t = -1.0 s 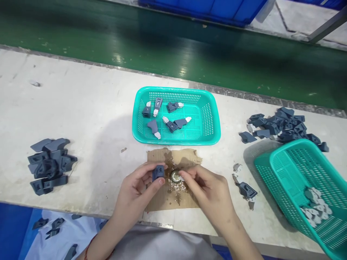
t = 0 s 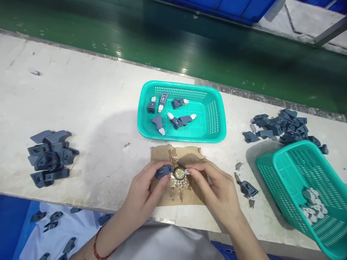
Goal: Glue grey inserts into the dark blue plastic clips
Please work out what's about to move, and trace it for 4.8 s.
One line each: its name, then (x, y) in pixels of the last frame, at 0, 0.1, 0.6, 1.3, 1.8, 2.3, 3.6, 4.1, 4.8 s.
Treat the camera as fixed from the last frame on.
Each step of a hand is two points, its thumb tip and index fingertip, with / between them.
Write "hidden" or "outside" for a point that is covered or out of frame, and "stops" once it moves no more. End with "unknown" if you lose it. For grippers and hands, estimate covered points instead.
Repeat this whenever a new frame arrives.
dark blue plastic clip: (164, 171) (166, 174) (168, 179) (170, 181) (169, 181) (172, 177) (163, 108) stops
small grey insert: (187, 172) (188, 173) (180, 175) (179, 178) (181, 179) (181, 175) hidden (157, 107) (157, 107)
left hand: (167, 175)/(172, 166) (168, 178)/(174, 171) (171, 183)/(178, 175) (171, 185)/(182, 175) (179, 187)/(180, 189) (180, 183)/(181, 192) (179, 137)/(181, 116) (90, 145)/(74, 132) (75, 156)/(74, 150)
right hand: (189, 170)/(184, 173) (191, 169)/(188, 173) (184, 170)/(180, 176) (184, 174)/(180, 177) (189, 176)/(190, 192) (187, 174)/(189, 190) (312, 194)/(307, 189) unknown

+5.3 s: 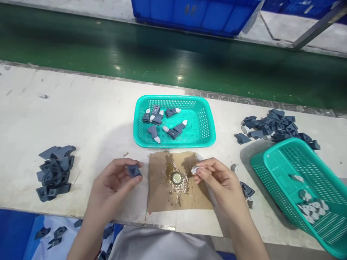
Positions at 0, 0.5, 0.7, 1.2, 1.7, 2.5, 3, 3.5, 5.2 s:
dark blue plastic clip: (134, 170) (158, 180) (157, 179) (154, 180) (155, 179) (169, 191) (171, 193) (174, 197) (162, 127)
small grey insert: (196, 170) (192, 175) (194, 174) (182, 179) (183, 179) (184, 190) (179, 189) (183, 191) (169, 123)
left hand: (142, 173)/(134, 165) (162, 184)/(161, 176) (161, 183)/(159, 177) (157, 181)/(154, 177) (160, 178)/(160, 178) (176, 194)/(176, 198) (180, 196)/(173, 206) (188, 199)/(183, 210) (80, 157)/(72, 146)
right hand: (198, 168)/(196, 169) (191, 177)/(191, 171) (192, 174)/(189, 171) (186, 183)/(181, 180) (186, 183)/(182, 182) (187, 186)/(192, 192) (181, 186)/(187, 196) (188, 189)/(192, 205) unknown

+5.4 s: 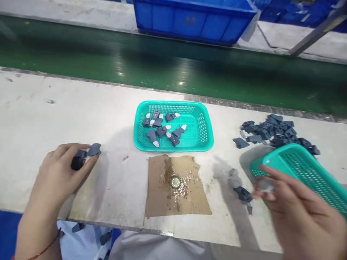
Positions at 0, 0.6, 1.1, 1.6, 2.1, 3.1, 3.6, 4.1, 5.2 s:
dark blue plastic clip: (79, 159) (94, 153) (148, 184) (163, 190) (161, 186) (168, 187) (173, 195) (179, 193) (168, 139)
small grey insert: hidden (194, 177) (176, 181) (177, 181) (193, 181) (181, 185) (183, 189) (191, 191) (161, 132)
left hand: (95, 155)/(92, 147) (96, 150)/(104, 146) (156, 183)/(160, 179) (164, 197)/(169, 177) (165, 187)/(170, 179) (173, 189)/(175, 184) (183, 194)/(183, 198) (188, 192)/(185, 206) (98, 160)/(79, 147)

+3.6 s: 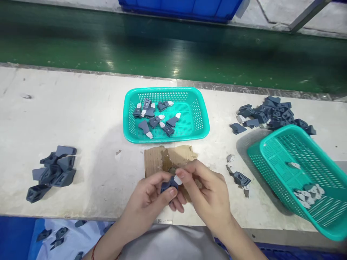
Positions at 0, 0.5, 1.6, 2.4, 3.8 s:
dark blue plastic clip: (169, 186) (174, 183) (160, 129) stops
small grey insert: (178, 179) (186, 181) (154, 122) stops
dark blue plastic clip: hidden hidden hidden (84, 149) (155, 177)
small grey insert: hidden hidden (290, 161) (194, 160) (173, 173)
left hand: (177, 185)/(178, 188) (182, 182)/(181, 195) (87, 156)/(64, 145) (90, 152)/(88, 144) (157, 176)/(159, 172)
right hand: (179, 170)/(183, 185) (190, 172)/(189, 190) (278, 155)/(286, 147) (195, 156)/(189, 152) (176, 171)/(184, 185)

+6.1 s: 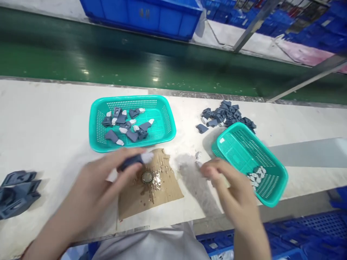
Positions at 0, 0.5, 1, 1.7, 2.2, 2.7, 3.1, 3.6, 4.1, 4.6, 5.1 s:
dark blue plastic clip: (131, 162) (139, 121) stops
small grey insert: (147, 157) (134, 114) stops
dark blue plastic clip: hidden hidden (19, 193) (88, 187) (122, 186) (130, 187) (129, 187) (130, 188) (132, 196) (138, 188) (139, 189)
small grey insert: hidden hidden (196, 159) (151, 178) (160, 176) (157, 180) (156, 184) (151, 189) (153, 188) (155, 183) (152, 183)
left hand: (137, 165)/(143, 152) (62, 153)/(58, 136) (44, 183)/(34, 173) (93, 186)/(90, 187) (131, 188)/(129, 178) (132, 188)/(129, 184) (130, 189)/(129, 175) (132, 192)/(127, 183) (138, 195)/(126, 199) (145, 201)/(142, 185) (145, 190)/(149, 189)
right hand: (209, 169)/(204, 176) (248, 172)/(247, 172) (182, 166)/(180, 160) (150, 178)/(151, 184) (154, 171)/(153, 174) (153, 173)/(150, 176) (152, 178)/(150, 182) (148, 184)/(145, 186) (148, 178)/(154, 191) (150, 177)/(155, 190) (149, 181)/(149, 187)

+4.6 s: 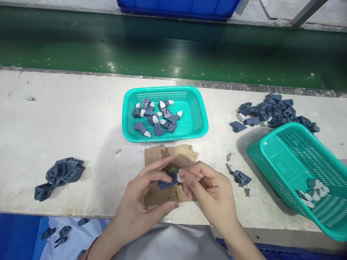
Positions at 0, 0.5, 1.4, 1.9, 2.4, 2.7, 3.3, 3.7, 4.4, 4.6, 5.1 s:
dark blue plastic clip: (167, 181) (167, 181) (147, 175) (148, 183) (166, 190) (166, 192) (161, 186) (148, 178) (151, 180) (152, 180) (164, 185)
small grey insert: (180, 178) (177, 177) (175, 189) stops
small grey insert: hidden hidden hidden hidden hidden hidden (223, 161) (188, 167) (177, 169) (175, 170) (178, 179)
left hand: (173, 195)/(172, 179) (174, 184)/(176, 183) (155, 175)/(154, 175) (156, 183)/(152, 179) (172, 192)/(167, 187) (173, 198)/(170, 188) (167, 188)/(167, 182) (155, 179)/(154, 174) (157, 181)/(156, 176) (158, 182)/(157, 177) (169, 189)/(167, 183)
right hand: (180, 172)/(184, 186) (178, 176)/(177, 182) (212, 165)/(204, 176) (280, 181)/(276, 178) (288, 190)/(281, 187) (293, 183)/(290, 183) (226, 158)/(217, 156) (189, 162)/(193, 172) (178, 166)/(182, 178) (177, 167)/(181, 178) (179, 167)/(188, 185)

